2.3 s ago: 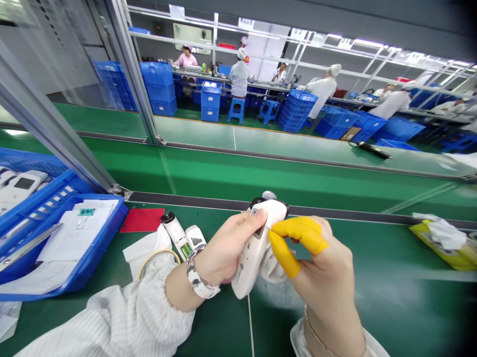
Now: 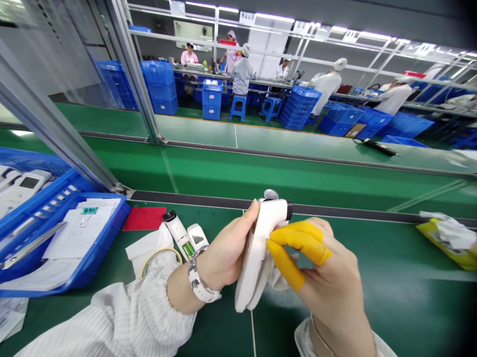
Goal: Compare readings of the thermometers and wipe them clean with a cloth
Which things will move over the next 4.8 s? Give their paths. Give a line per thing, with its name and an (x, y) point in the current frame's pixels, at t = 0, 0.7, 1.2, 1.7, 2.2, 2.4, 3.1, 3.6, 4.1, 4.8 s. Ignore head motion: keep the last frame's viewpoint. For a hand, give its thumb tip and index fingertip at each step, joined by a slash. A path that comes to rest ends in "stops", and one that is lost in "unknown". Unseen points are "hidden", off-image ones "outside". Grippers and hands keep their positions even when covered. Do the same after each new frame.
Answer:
white infrared thermometer: (255, 252) (254, 250) (254, 250) (253, 249) (253, 248) (254, 250) (253, 251) (254, 250) (251, 243) (254, 249)
white infrared thermometer: (262, 279) (259, 279) (259, 279) (259, 277) (258, 279) (261, 274) (262, 274) (260, 279) (258, 269) (263, 269)
left hand: (254, 200)/(279, 225) (255, 200)/(283, 222) (254, 198)/(279, 224) (252, 197)/(278, 225) (253, 196)/(278, 225) (254, 199)/(281, 220) (255, 201)/(286, 223) (256, 200)/(284, 221) (250, 196)/(277, 216) (256, 201)/(282, 216)
right hand: (273, 245)/(271, 243) (273, 244)/(268, 246) (274, 245)/(268, 245) (274, 245)/(267, 246) (271, 248)/(266, 254) (275, 239)/(272, 238) (274, 243)/(272, 242) (270, 244)/(267, 247) (268, 234)/(263, 236) (274, 233)/(270, 234)

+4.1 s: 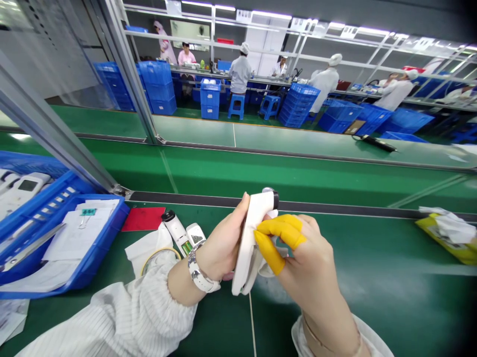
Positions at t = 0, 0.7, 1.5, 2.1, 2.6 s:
white infrared thermometer: (255, 267) (260, 266) (257, 275) (263, 261) (263, 261)
white cleaning cloth: (268, 265) (277, 265) (270, 274) (282, 260) (278, 247)
right hand: (264, 232)/(259, 234) (270, 230)/(266, 231) (267, 244)/(264, 251) (286, 234)/(288, 234) (281, 229)/(283, 222)

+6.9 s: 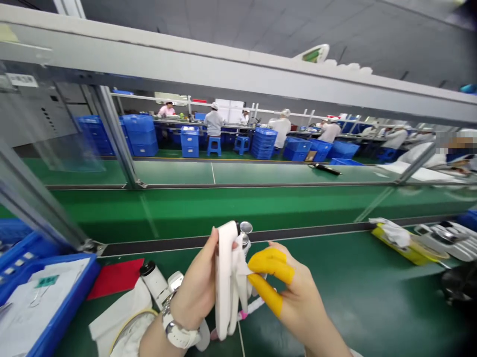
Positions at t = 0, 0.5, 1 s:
white infrared thermometer: (224, 278) (231, 294) (234, 296)
white infrared thermometer: (236, 283) (243, 280) (245, 287)
white cleaning cloth: (242, 278) (246, 332) (252, 340)
left hand: (221, 229)/(238, 241) (229, 240)/(250, 253) (229, 241)/(251, 256)
right hand: (254, 272)/(252, 274) (245, 288)/(239, 296) (250, 292)/(242, 303)

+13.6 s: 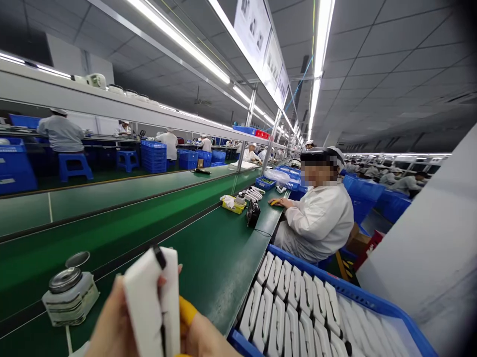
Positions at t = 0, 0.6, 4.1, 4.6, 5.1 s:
white infrared thermometer: (145, 312) (166, 314) (153, 319) (152, 325) (145, 331)
white infrared thermometer: (170, 307) (194, 303) (214, 304) (213, 305) (192, 301)
left hand: (128, 269)/(162, 267) (158, 265)/(180, 273) (143, 265)/(178, 262) (171, 281)/(178, 261) (160, 283)/(173, 280)
right hand: (164, 347)/(152, 312) (192, 316)/(184, 305) (216, 313)/(191, 330) (211, 316)/(192, 336) unknown

